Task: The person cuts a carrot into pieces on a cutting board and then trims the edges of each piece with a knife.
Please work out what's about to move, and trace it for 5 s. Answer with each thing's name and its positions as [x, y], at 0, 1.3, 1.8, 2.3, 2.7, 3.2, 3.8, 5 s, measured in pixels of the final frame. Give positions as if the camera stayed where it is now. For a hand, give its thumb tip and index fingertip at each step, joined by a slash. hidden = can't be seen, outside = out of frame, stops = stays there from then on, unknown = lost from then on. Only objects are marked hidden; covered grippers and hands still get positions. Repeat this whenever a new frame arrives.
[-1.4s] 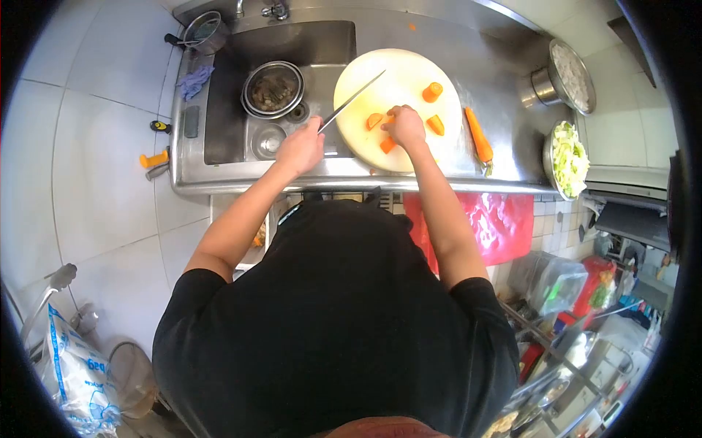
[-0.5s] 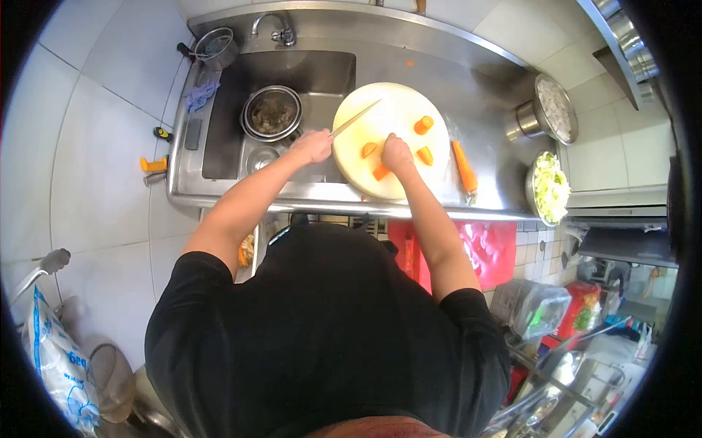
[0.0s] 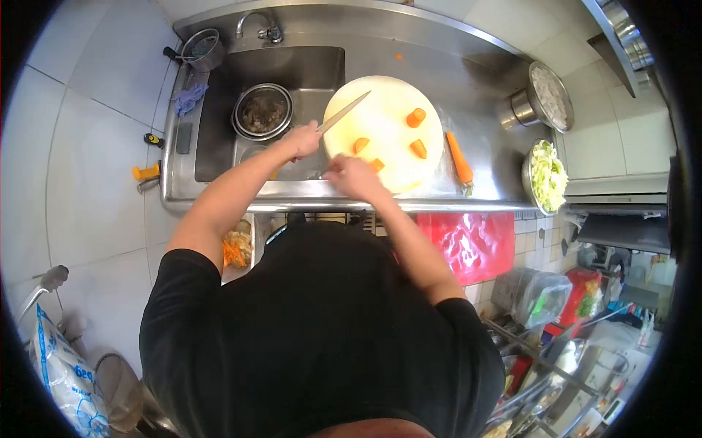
chef's knife with yellow handle: [333, 119] [339, 176] [344, 176] [344, 183] [344, 186] [340, 188] [344, 182] [349, 177]
left hand: [317, 135]/[312, 132] [335, 179]/[337, 181] [344, 177]/[344, 182] [338, 191]/[336, 195] [337, 195]/[334, 197] [333, 197]/[328, 197] [336, 190]/[330, 195] [348, 180]/[346, 187]
right hand: [325, 181]/[332, 167] [377, 169]/[383, 161] [377, 170]/[380, 162] [376, 170]/[378, 162] stops

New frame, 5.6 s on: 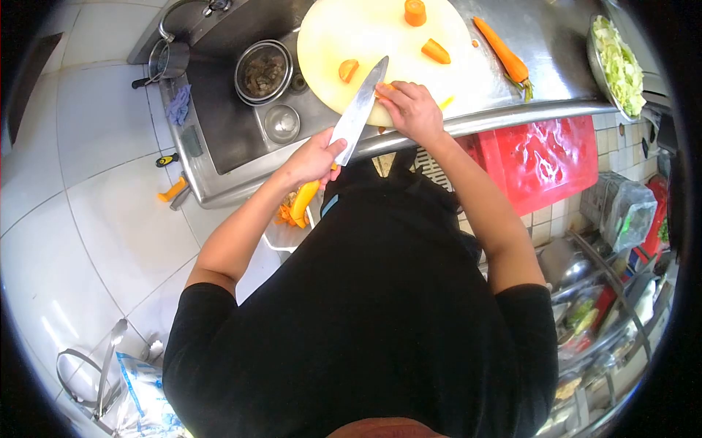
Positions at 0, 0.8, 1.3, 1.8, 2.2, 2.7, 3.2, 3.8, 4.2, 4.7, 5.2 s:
chef's knife with yellow handle: [348, 131] [340, 122] [333, 134] [331, 137] [337, 130] [347, 118] [342, 125] [329, 94] [312, 85] stops
half-round carrot chunk: [387, 90] [379, 89] [378, 91] [380, 89] [380, 89] [382, 89] [385, 90] [385, 90] [385, 90] [372, 81] [390, 84]
thin carrot sliver: hidden hidden hidden hidden hidden hidden [368, 98] [375, 47] [387, 45] stops
left hand: [345, 140]/[348, 147] [339, 125]/[341, 130] [330, 141]/[330, 148] [324, 148]/[325, 155] [331, 141]/[328, 149] [344, 126]/[346, 134] [340, 133]/[344, 140] [328, 96]/[335, 100] [309, 98]/[309, 104] stops
right hand: [382, 101]/[380, 87] [382, 99]/[380, 87] [382, 100]/[376, 88] [382, 101]/[374, 88] [382, 101]/[373, 86] [382, 102]/[373, 85] [383, 101]/[374, 83] [368, 54]/[374, 56] [392, 94]/[380, 62] [378, 88]/[369, 59] [386, 95]/[394, 86]

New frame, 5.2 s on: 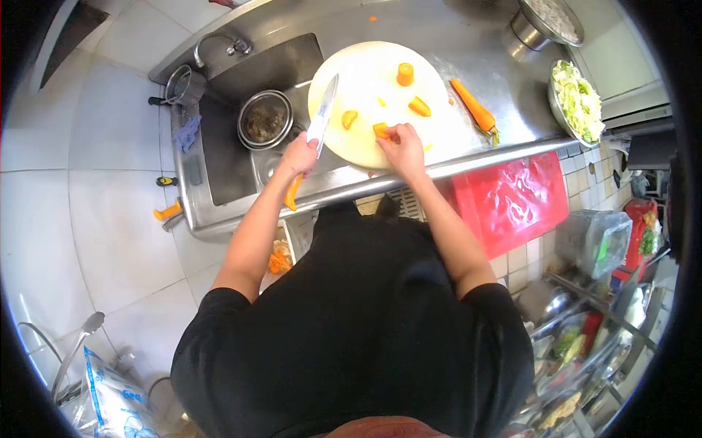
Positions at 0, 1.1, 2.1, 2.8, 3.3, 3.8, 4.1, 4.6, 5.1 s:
chef's knife with yellow handle: [318, 127] [320, 128] [336, 178] [334, 179] [356, 146] [363, 134] [354, 148] [343, 146] [339, 154]
half-round carrot chunk: [383, 131] [371, 132] stops
left hand: [316, 140]/[313, 145] [317, 140]/[312, 141] [321, 205]/[315, 200] [319, 206]/[312, 200] [343, 170]/[337, 166] [353, 155]/[346, 151] [342, 173]/[334, 169] [339, 158]/[339, 164] [333, 166]/[334, 172]
right hand: [379, 140]/[386, 133] [370, 140]/[373, 131] [369, 144]/[370, 137] [368, 143]/[370, 137] [370, 144]/[370, 139] [370, 145]/[373, 139] [370, 144]/[372, 138] [370, 144]/[370, 138] [369, 142]/[366, 135]

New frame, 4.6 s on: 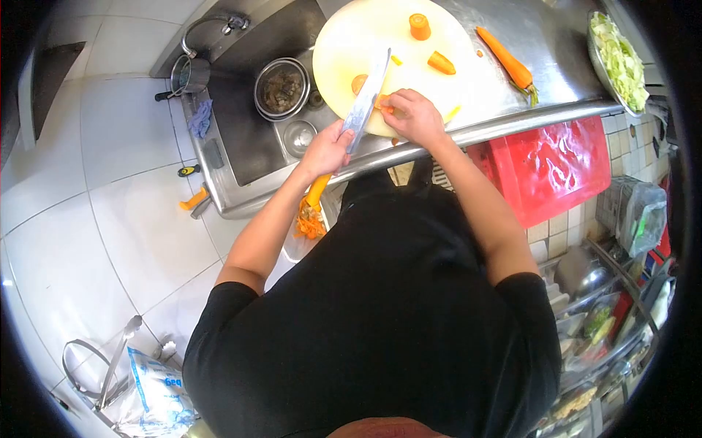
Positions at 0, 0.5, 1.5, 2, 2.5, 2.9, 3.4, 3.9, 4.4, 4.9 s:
chef's knife with yellow handle: [356, 117] [353, 126] [362, 110] [358, 101] [320, 89] [328, 99] [359, 114] [357, 131] stops
half-round carrot chunk: [385, 105] [383, 102] [386, 99] [381, 100] [386, 68] [380, 70] [384, 104] stops
left hand: [353, 131]/[354, 137] [347, 141]/[350, 146] [360, 121]/[365, 127] [356, 110]/[362, 115] [322, 95]/[329, 98] [330, 113]/[331, 114] [357, 127]/[362, 130] [352, 145]/[356, 149] [349, 155]/[345, 158] [351, 146]/[350, 154]
right hand: [386, 112]/[386, 105] [386, 110]/[380, 103] [387, 111]/[381, 102] [385, 110]/[376, 83] [391, 71]/[392, 53] [382, 83]/[384, 57] [388, 113]/[385, 102] stops

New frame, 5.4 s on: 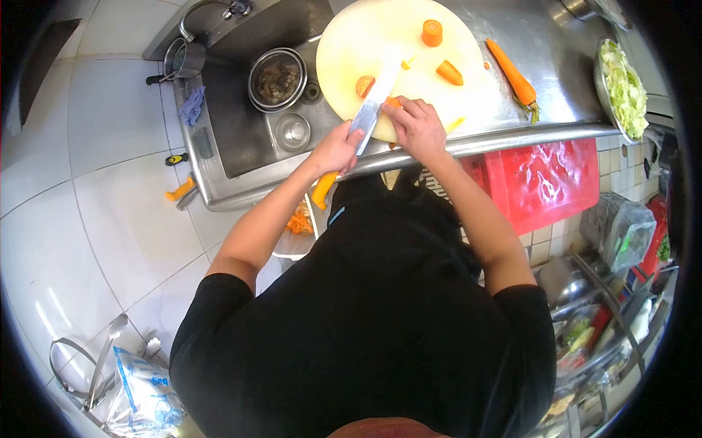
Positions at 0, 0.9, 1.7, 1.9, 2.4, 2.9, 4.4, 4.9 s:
chef's knife with yellow handle: [365, 119] [367, 115] [360, 96] [328, 67] [327, 75] [327, 72] [369, 130] [354, 153]
half-round carrot chunk: [393, 105] [392, 108] [391, 109] [391, 109] [377, 88] [393, 102] [390, 110] [391, 111]
thin carrot sliver: hidden hidden [381, 81] [401, 66] hidden hidden [410, 61] [410, 61]
left hand: [363, 130]/[362, 140] [364, 125]/[368, 131] [354, 108]/[359, 114] [329, 85]/[331, 91] [325, 90]/[318, 92] [326, 91]/[318, 92] [343, 164]/[344, 147] [329, 191]/[332, 164]
right hand: [395, 119]/[386, 107] [392, 115]/[393, 101] [382, 76]/[387, 68] [407, 71]/[414, 51] [377, 104]/[378, 83] [398, 123]/[390, 84] [391, 124]/[392, 116] [392, 125]/[394, 118]

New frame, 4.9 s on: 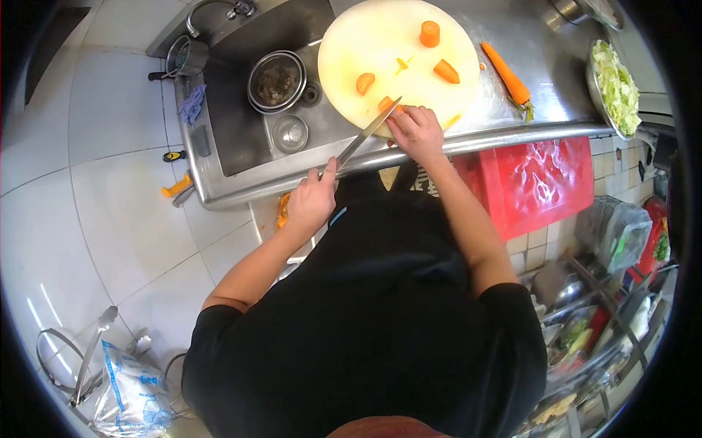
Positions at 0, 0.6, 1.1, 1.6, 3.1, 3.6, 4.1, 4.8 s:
chef's knife with yellow handle: [353, 148] [351, 151] [351, 146] [347, 150] [333, 100] [329, 89] stops
half-round carrot chunk: [391, 107] [391, 107] [390, 107] [391, 108] [403, 94] [417, 89] [420, 97] [436, 99]
left hand: [328, 186]/[331, 159] [324, 190]/[328, 163] [324, 185]/[329, 157] [318, 191]/[325, 161] [332, 123]/[333, 119] [324, 111]/[318, 111] stops
right hand: [391, 120]/[393, 113] [391, 121]/[392, 113] [392, 120]/[392, 112] [391, 119]/[393, 114] [403, 101]/[405, 89] [422, 103]/[422, 73] [430, 111]/[428, 91] [443, 118]/[461, 97]

